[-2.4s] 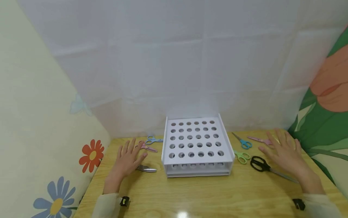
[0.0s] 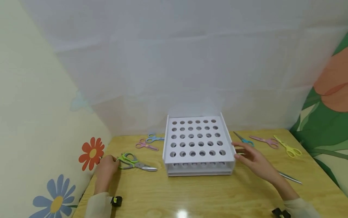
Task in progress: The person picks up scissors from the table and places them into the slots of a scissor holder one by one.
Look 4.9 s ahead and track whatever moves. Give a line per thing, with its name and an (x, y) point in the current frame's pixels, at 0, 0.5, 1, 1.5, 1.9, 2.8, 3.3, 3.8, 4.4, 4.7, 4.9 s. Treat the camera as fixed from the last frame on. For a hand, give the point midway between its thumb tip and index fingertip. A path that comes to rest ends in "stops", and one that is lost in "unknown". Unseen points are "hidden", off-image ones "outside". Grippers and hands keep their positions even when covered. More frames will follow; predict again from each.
large green and gray kitchen scissors: (136, 164) (137, 164) (136, 164) (135, 161) (135, 158) (141, 153) (141, 151) (137, 148) (137, 144) (137, 146) (138, 147)
left hand: (112, 164) (112, 161) (111, 156) (111, 152) (112, 146) (123, 139) (126, 137) (126, 136) (121, 134) stops

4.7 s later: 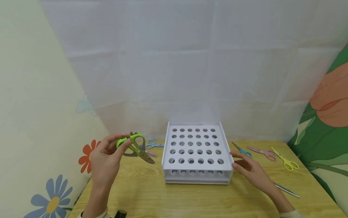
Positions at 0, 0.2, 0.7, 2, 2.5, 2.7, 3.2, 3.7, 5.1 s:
large green and gray kitchen scissors: (138, 150) (138, 151) (142, 148) (160, 139) (167, 141) (169, 143) (169, 143) (172, 146) (172, 145)
left hand: (122, 139) (122, 140) (125, 137) (146, 128) (155, 131) (159, 134) (161, 134) (166, 137) (150, 132)

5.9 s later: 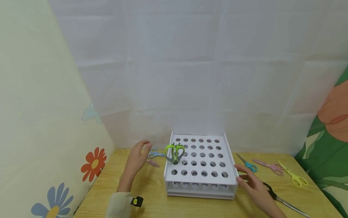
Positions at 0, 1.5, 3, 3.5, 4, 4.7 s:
small pink craft scissors: (150, 163) (150, 163) (144, 158) (143, 157) (146, 154) (146, 148)
left hand: (144, 143) (134, 158) (132, 158) (131, 154) (133, 153) (134, 148)

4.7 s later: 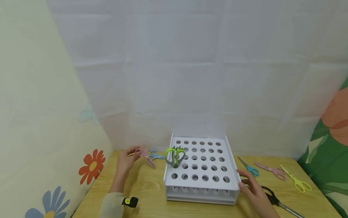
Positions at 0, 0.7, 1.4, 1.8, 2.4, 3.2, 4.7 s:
small pink craft scissors: (145, 156) (141, 149) (143, 149) (154, 154) (166, 161) (170, 164) (173, 171)
left hand: (134, 150) (128, 142) (127, 141) (139, 145) (152, 155) (158, 160) (163, 170)

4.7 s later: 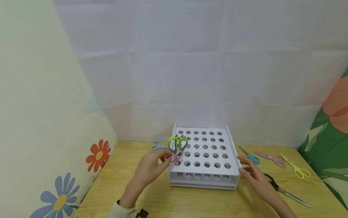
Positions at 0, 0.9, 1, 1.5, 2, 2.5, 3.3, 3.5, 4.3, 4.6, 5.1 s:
left hand: (167, 158) (169, 160) (168, 158) (160, 149) (155, 145) (155, 145) (151, 145) (150, 145) (150, 149) (150, 149) (147, 151)

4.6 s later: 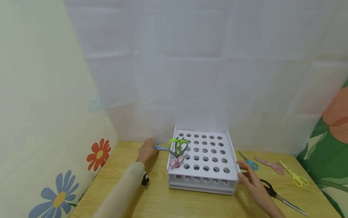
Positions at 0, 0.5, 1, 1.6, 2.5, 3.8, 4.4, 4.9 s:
small light blue craft scissors: (163, 148) (160, 149) (159, 150) (158, 148) (153, 147) (155, 140) (173, 141) (187, 146)
left hand: (150, 150) (147, 152) (148, 150) (145, 145) (142, 141) (144, 129) (158, 134) (172, 140)

